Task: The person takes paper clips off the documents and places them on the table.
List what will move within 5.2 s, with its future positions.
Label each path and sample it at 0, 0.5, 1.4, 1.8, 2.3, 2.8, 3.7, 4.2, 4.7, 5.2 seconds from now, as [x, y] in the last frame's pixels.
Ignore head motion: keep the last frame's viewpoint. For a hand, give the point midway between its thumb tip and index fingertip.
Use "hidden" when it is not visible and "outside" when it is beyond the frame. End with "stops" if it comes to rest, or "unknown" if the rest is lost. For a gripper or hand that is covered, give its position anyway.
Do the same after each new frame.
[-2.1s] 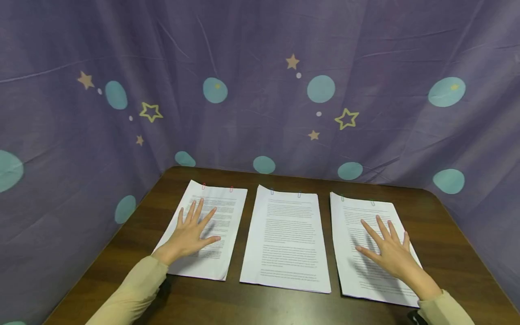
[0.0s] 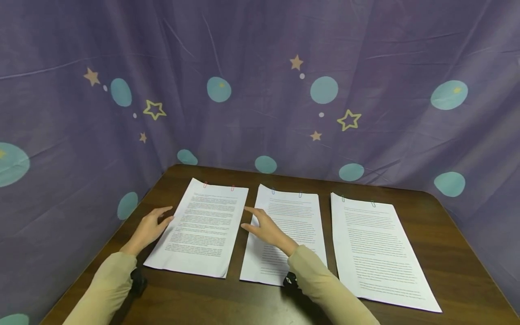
printed paper document: [202, 228] [202, 228] [202, 228] [203, 229] [201, 227] [206, 221] [242, 221] [267, 222] [287, 226] [296, 226]
red paper clip: [232, 189] [232, 189] [232, 189] [233, 189] [231, 189] [235, 172] [266, 165] [285, 163] [305, 165] [315, 166]
red paper clip: [205, 185] [205, 185] [205, 185] [205, 185] [202, 179] [202, 166] [229, 161] [248, 162] [267, 164] [276, 163]
left hand: [166, 212] [166, 215] [171, 220] [169, 217] [165, 220] [171, 213] [204, 213] [225, 216] [244, 219] [253, 220]
right hand: [238, 216] [231, 220] [227, 226] [232, 223] [232, 223] [237, 216] [274, 212] [298, 214] [319, 217] [336, 202]

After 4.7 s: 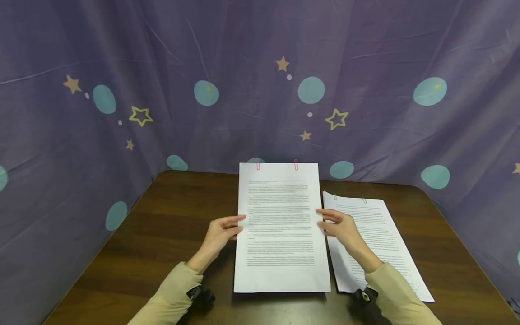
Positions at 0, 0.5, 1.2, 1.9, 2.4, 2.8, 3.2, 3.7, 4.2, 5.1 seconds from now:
printed paper document: [280, 227] [290, 227] [298, 230] [300, 232] [302, 234] [304, 234] [304, 235] [301, 235] stops
red paper clip: [296, 165] [306, 166] [317, 168] [320, 169] [322, 171] [324, 172] [328, 167] [352, 171] [370, 190] [397, 219]
red paper clip: [258, 165] [267, 164] [277, 167] [278, 168] [282, 169] [283, 170] [284, 170] [279, 171] [275, 170] [275, 171]
left hand: [237, 222] [247, 223] [254, 225] [256, 226] [257, 228] [259, 227] [259, 228] [256, 229] stops
right hand: [312, 216] [328, 200] [321, 168] [315, 164] [317, 165] [319, 165] [323, 162] [346, 166] [367, 185] [389, 215]

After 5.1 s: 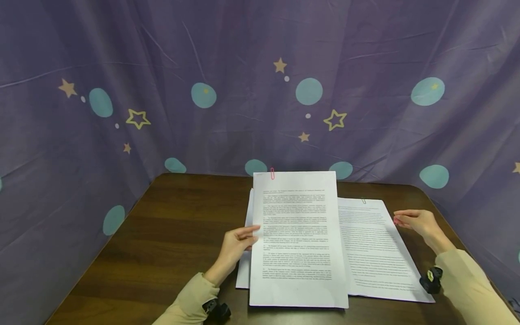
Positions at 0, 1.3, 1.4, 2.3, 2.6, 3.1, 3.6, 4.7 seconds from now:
red paper clip: [396, 221] [409, 238] [409, 238] [405, 236] stops
right hand: [387, 216] [405, 234] [405, 234] [377, 211] [363, 200] [338, 183] [312, 175] [278, 171]

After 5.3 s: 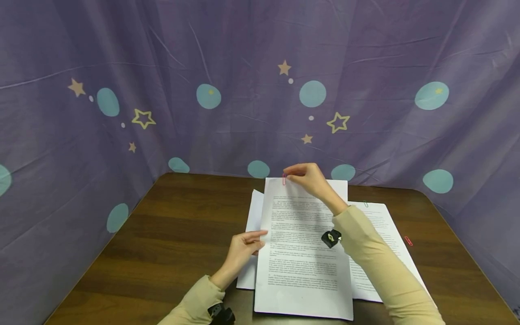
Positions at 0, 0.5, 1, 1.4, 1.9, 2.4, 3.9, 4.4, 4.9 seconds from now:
printed paper document: [305, 245] [306, 245] [305, 246] [306, 246] [304, 246] [301, 243] [287, 235] stops
red paper clip: [284, 180] [286, 180] [286, 181] [288, 176] [299, 178] [311, 183] [368, 211] [392, 225] [410, 238]
left hand: [259, 238] [260, 238] [260, 239] [261, 239] [259, 239] [257, 237] [245, 230] stops
right hand: [280, 174] [280, 175] [281, 175] [283, 172] [293, 174] [304, 177] [364, 205] [386, 219] [405, 229]

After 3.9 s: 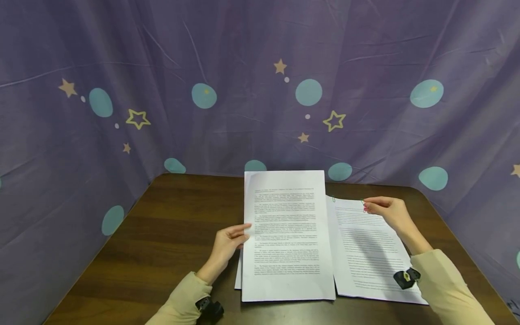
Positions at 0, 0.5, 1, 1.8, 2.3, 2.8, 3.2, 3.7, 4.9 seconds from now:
red paper clip: [366, 209] [389, 222] [406, 234] [415, 239] stops
right hand: [361, 203] [383, 216] [401, 225] [411, 233] [411, 235] [408, 232] [390, 222] [367, 215] [320, 225]

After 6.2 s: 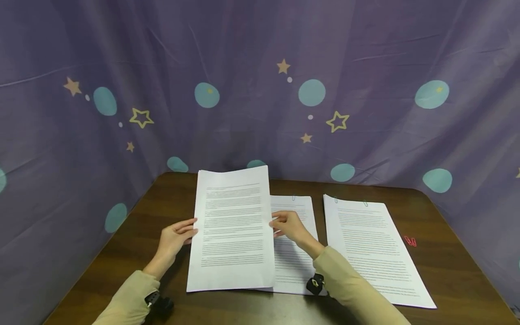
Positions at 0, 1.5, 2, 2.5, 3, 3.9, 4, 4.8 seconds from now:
printed paper document: [232, 228] [201, 230] stops
left hand: [191, 224] [164, 223] [163, 224] [160, 218] [183, 213] [230, 219] [235, 220] [244, 222]
right hand: [265, 220] [228, 225] [228, 227] [232, 224] [252, 224] [295, 223] [298, 224] [305, 226]

